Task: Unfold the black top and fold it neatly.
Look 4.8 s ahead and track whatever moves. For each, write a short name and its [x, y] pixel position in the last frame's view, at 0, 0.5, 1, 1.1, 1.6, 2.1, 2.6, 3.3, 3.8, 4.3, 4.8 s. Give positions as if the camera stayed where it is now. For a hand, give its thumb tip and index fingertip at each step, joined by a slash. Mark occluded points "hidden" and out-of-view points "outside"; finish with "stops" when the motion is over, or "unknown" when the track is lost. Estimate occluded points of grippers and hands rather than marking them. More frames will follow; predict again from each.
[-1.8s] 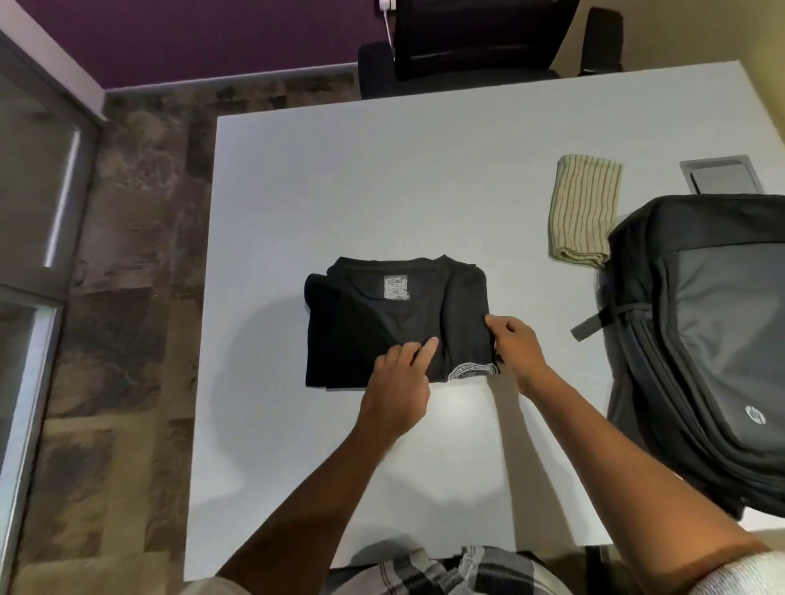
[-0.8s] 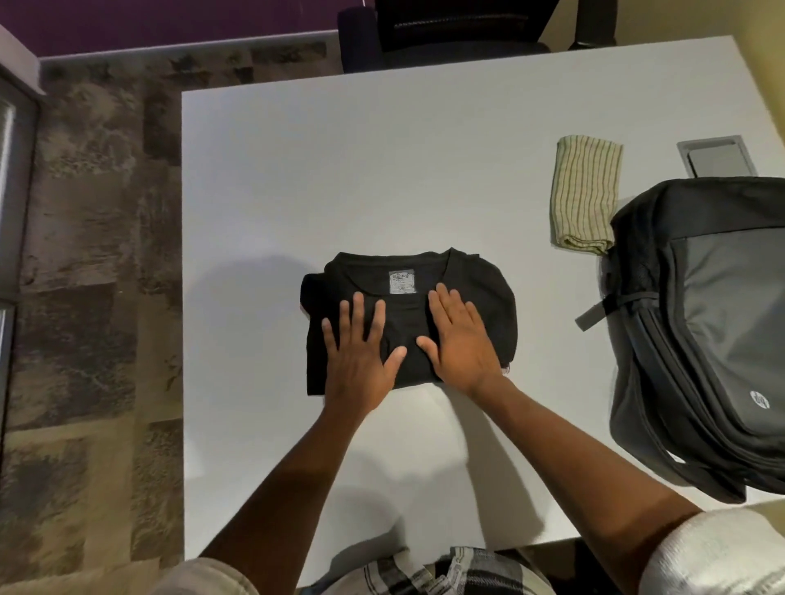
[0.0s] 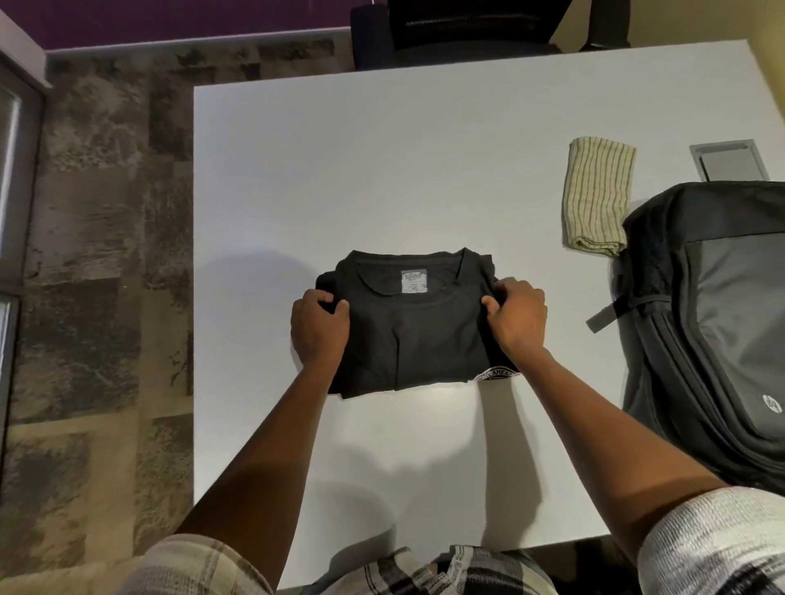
left hand: [340, 300]/[328, 299] [319, 294]/[315, 299] [328, 295]/[331, 296] [331, 297]/[333, 300] [401, 334]/[384, 296] [364, 342]/[355, 319] [351, 380]/[337, 382] [327, 373]/[320, 389] [329, 373]/[315, 374] [363, 386]/[355, 364] [358, 378]/[351, 373]
right hand: [492, 295]/[499, 291] [516, 280]/[508, 280] [488, 284]/[484, 284] [486, 287]/[481, 285] [431, 324]/[438, 290] [479, 331]/[479, 324] [484, 379]/[479, 385] [474, 367]/[475, 380] [521, 374]/[526, 372] [509, 368]/[517, 378] [531, 368]/[535, 371]

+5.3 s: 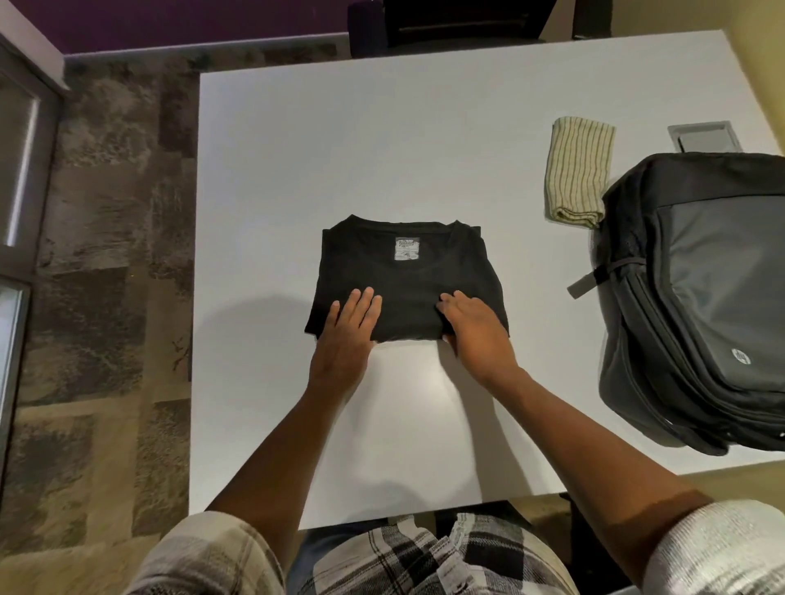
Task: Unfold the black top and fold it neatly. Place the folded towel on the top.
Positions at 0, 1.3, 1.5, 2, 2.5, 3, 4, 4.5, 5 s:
black t-shirt: [406, 281] [427, 263] [427, 263] [427, 263] [427, 263] [427, 263] [427, 263] [427, 263] [395, 262]
striped folded towel: [579, 171] [579, 171] [579, 171] [572, 171] [551, 187] [491, 214] [428, 247] [429, 263] [398, 264]
left hand: [376, 348]/[374, 301] [463, 211]/[445, 200] [542, 176]/[528, 159] [559, 176]/[550, 177] [546, 173]/[542, 182] [477, 186]/[481, 192] [392, 217]/[380, 210] [400, 254]/[372, 218] [365, 264]/[338, 219]
right hand: [448, 338]/[440, 307] [498, 213]/[504, 197] [559, 177]/[571, 162] [571, 180]/[615, 153] [556, 176]/[577, 194] [548, 175]/[532, 180] [476, 247]/[491, 254] [473, 276]/[494, 252] [431, 280]/[448, 247]

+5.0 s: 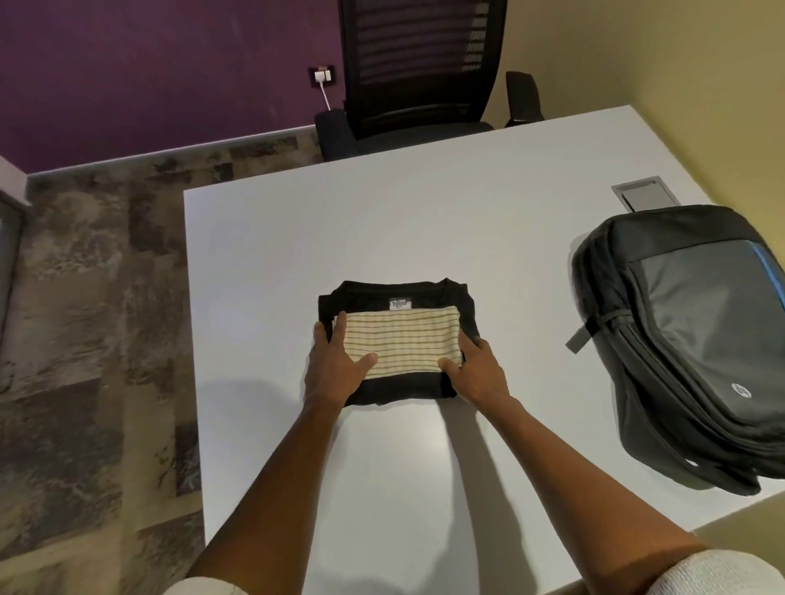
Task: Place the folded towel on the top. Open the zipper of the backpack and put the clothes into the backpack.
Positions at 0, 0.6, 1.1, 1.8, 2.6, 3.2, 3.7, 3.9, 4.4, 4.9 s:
black t-shirt: [399, 343] [373, 346] [353, 331] stops
striped folded towel: [399, 342] [375, 341] [345, 330] stops
black and grey backpack: [694, 337] [694, 337] [694, 337] [671, 325] [639, 342] [621, 341] [607, 341] [602, 343] [596, 343] [590, 340]
left hand: [373, 354]/[340, 313] [357, 355]/[314, 317] [552, 340]/[513, 287] [724, 418]/[692, 361] [620, 388]/[630, 358] [661, 399]/[669, 370] [727, 399]/[744, 360] [752, 393]/[781, 354] outside [775, 387]/[782, 364]
right hand: [442, 361]/[451, 325] [439, 358]/[462, 325] [622, 353]/[648, 320] [770, 429]/outside [659, 457]/[660, 417] [781, 449]/[769, 434] outside outside outside outside/[784, 391]

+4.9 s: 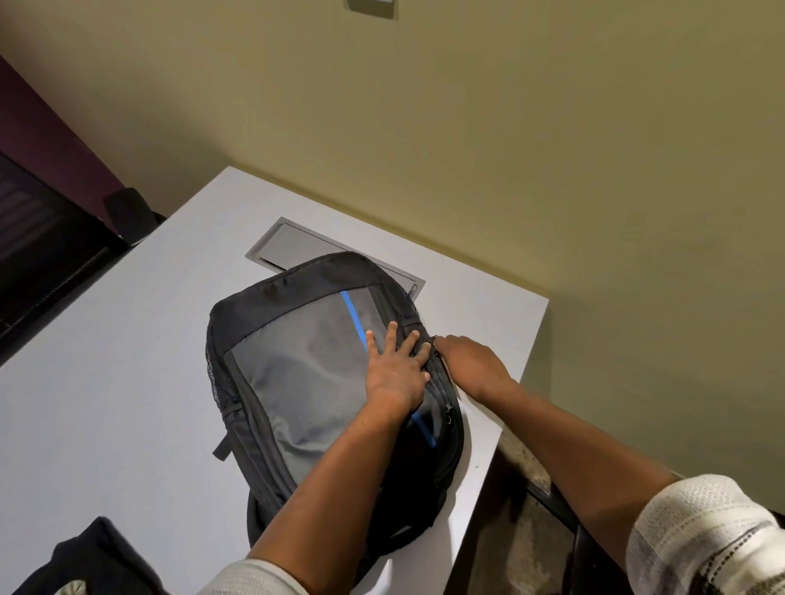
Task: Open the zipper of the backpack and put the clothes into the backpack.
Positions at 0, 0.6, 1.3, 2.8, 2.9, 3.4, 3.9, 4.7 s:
black and grey backpack: [334, 393] [328, 387] [327, 394] [329, 416] [329, 415] [328, 419] [329, 422] [308, 446]
left hand: [427, 367]/[426, 336] [424, 371]/[422, 340] [440, 412]/[451, 400] [450, 501]/[444, 511] [451, 496]/[442, 507] [434, 504]/[433, 520] [350, 549]/[336, 573] [308, 551]/[303, 570]
right hand: [439, 354]/[442, 357] [481, 430]/[471, 431] [479, 426]/[474, 435] [471, 506]/[452, 501] [470, 506]/[450, 499] [447, 479]/[448, 491] [455, 467]/[458, 485] [364, 542]/[360, 553]

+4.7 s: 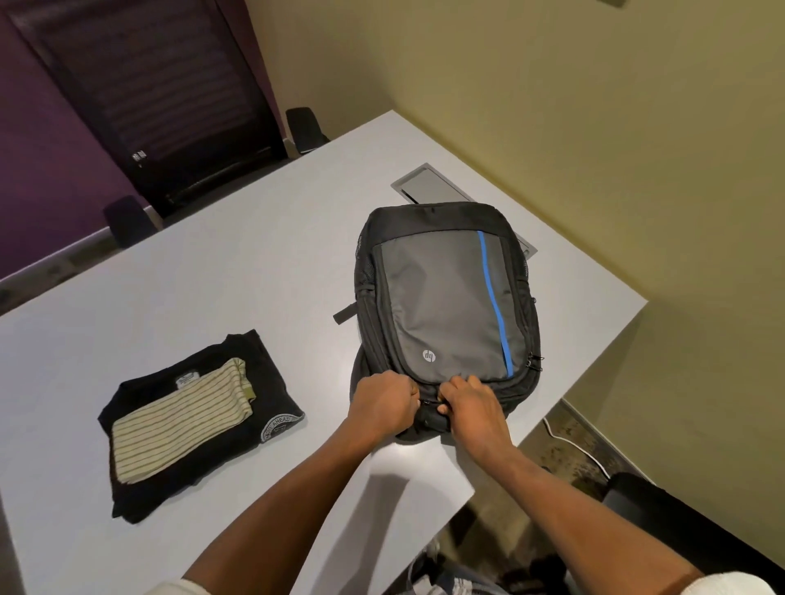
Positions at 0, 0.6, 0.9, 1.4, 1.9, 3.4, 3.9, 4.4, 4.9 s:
black t-shirt: [196, 423] [196, 423] [196, 423] [196, 423] [196, 423] [211, 412] [224, 415] [280, 448] [318, 472]
striped folded towel: [182, 420] [182, 420] [182, 420] [182, 420] [182, 420] [199, 414] [215, 418] [274, 452] [313, 470]
left hand: [415, 391]/[406, 403] [382, 380]/[369, 388] [371, 365]/[363, 376] [350, 305]/[346, 316] [343, 301]/[344, 306] [165, 445]/[111, 441] [181, 459]/[147, 444] [230, 491]/[190, 460] [278, 501]/[229, 452]
right hand: [449, 408]/[448, 410] [412, 411]/[422, 399] [403, 384]/[407, 387] [404, 383]/[409, 385] [404, 389]/[412, 389] [219, 423]/[232, 374] [231, 452]/[199, 421] [307, 518]/[274, 472] [320, 535]/[317, 489]

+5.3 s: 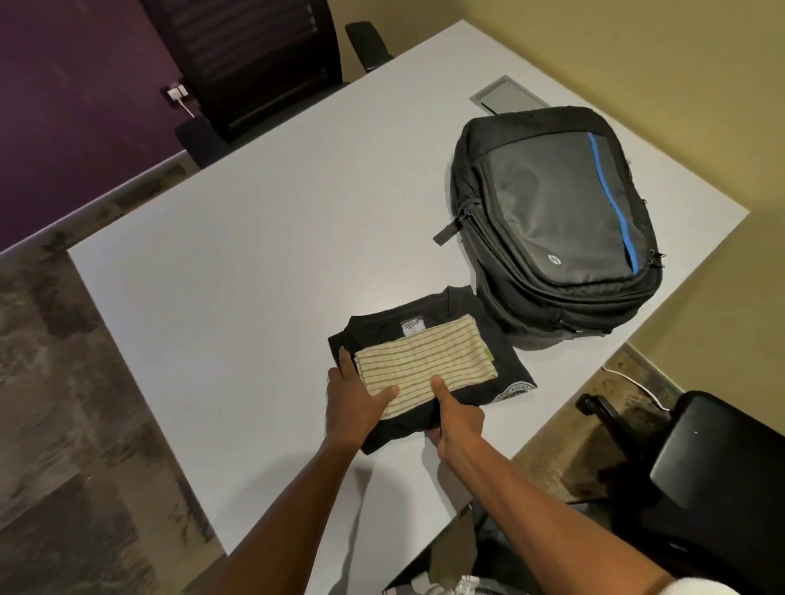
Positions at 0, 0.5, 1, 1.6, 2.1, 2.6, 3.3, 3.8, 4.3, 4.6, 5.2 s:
black t-shirt: [427, 366] [427, 370] [485, 413] [671, 391] [726, 354] [685, 268] [647, 220] [610, 238] [584, 235] [578, 203] [547, 217]
striped folded towel: [424, 364] [422, 367] [472, 399] [648, 372] [714, 336] [702, 257] [655, 199] [612, 226] [587, 223] [579, 190] [547, 197]
black and grey backpack: [558, 218] [558, 218] [558, 218] [543, 214] [552, 208] [562, 181] [578, 210] [577, 219] [581, 218] [580, 197] [554, 201]
left hand: [398, 390]/[348, 348] [396, 392]/[341, 354] [466, 311]/[438, 274] [599, 305]/[593, 291] [612, 270]/[605, 268] [680, 140]/[668, 143] [699, 95]/[685, 95] [692, 106]/[683, 103] [685, 104]/[678, 101] [693, 100]/[678, 98] [639, 104]/[641, 108]
right hand: [428, 379]/[443, 396] [429, 385]/[448, 391] [488, 410]/[502, 410] [661, 401]/[675, 384] [736, 358]/[707, 349] [702, 287]/[679, 276] [638, 225]/[646, 227] [599, 269]/[621, 264] [565, 289]/[542, 249] [567, 238]/[561, 235] [572, 252]/[576, 219]

